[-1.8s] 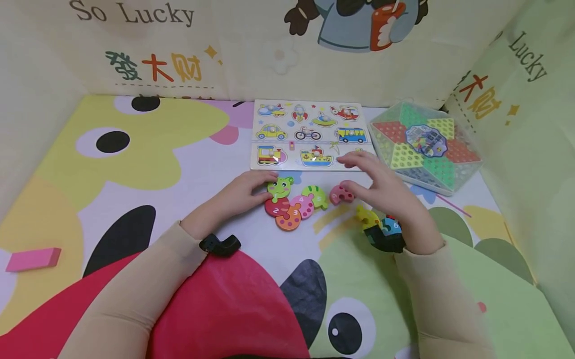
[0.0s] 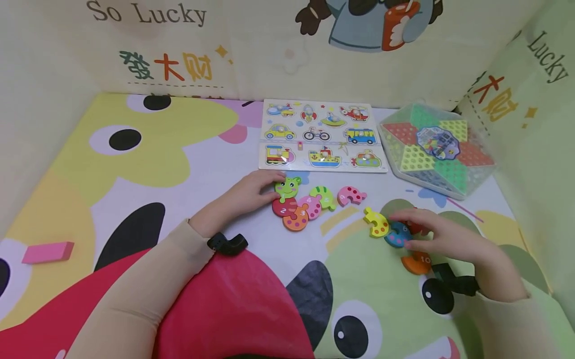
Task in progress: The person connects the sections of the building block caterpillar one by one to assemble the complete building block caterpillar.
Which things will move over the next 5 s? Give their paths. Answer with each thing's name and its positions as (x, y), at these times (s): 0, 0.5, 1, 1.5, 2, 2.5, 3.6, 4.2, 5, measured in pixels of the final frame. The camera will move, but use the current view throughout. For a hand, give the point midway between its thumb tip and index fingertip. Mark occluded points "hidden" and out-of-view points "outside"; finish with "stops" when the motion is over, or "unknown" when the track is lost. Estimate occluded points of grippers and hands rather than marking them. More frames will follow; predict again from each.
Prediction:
blue caterpillar block: (398, 234) (399, 235) (403, 232) (369, 208) (338, 212) stops
right hand: (398, 234) (395, 237) (397, 235) (363, 208) (332, 209) (334, 210) (335, 207) (335, 209) (338, 213)

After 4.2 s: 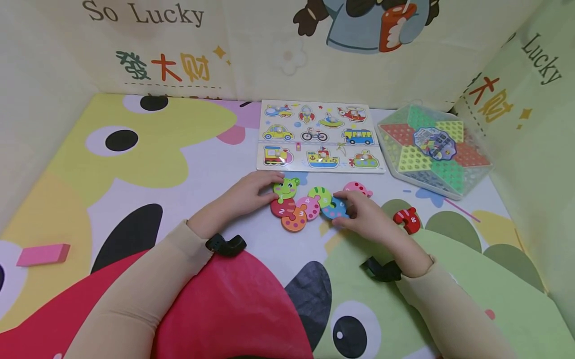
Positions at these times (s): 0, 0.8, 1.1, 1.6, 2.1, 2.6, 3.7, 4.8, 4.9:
yellow caterpillar block: (375, 225) (375, 225) (375, 225) (375, 225) (377, 223) (376, 220) (356, 217) (348, 222) (348, 222)
right hand: (333, 209) (336, 213) (352, 202) (380, 223) (372, 225) (371, 223) (348, 219) (346, 224) (346, 224)

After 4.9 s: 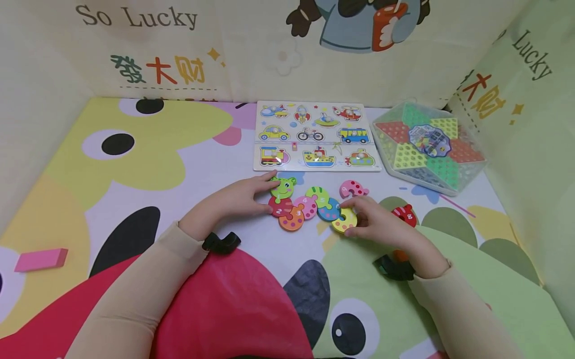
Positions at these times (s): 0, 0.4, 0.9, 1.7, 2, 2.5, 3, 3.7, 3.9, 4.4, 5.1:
red striped caterpillar block (number 8): (405, 214) (405, 214) (405, 214) (405, 214) (405, 214) (403, 218) (404, 218) (408, 213) (409, 211) (407, 206) (361, 206)
right hand: (343, 223) (343, 224) (345, 224) (399, 198) (408, 208) (407, 221) (405, 222) (405, 220) (406, 218) (403, 212) (359, 212)

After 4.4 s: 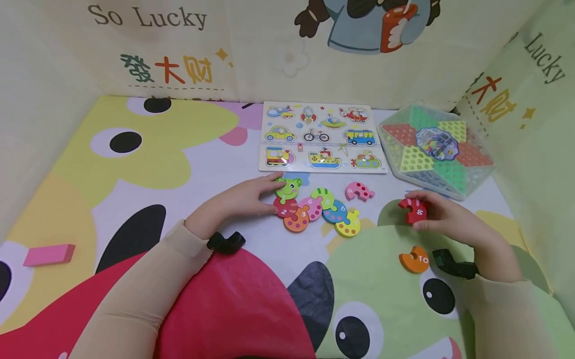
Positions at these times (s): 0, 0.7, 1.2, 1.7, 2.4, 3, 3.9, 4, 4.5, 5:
red striped caterpillar block (number 8): (414, 209) (368, 209) (363, 208) (361, 211) stops
pink spotted caterpillar block: (359, 190) (359, 190) (359, 190) (359, 190) (359, 190) (359, 189) (363, 185) (363, 186) (374, 194) (378, 194)
right hand: (410, 215) (364, 214) (360, 213) (359, 213) (362, 212) (363, 187) (357, 188) (358, 189) (366, 195) (372, 194)

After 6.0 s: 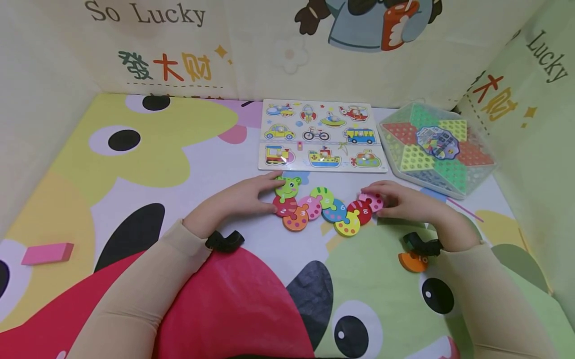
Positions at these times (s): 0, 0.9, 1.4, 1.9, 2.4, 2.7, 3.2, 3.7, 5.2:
orange caterpillar tail block (number 10): (413, 262) (413, 262) (413, 261) (413, 260) (416, 252) (412, 240) (390, 223) (384, 213) (383, 213)
right hand: (369, 205) (400, 226) (415, 267) (411, 269) (413, 261) (410, 247) (392, 221) (387, 211) (387, 215)

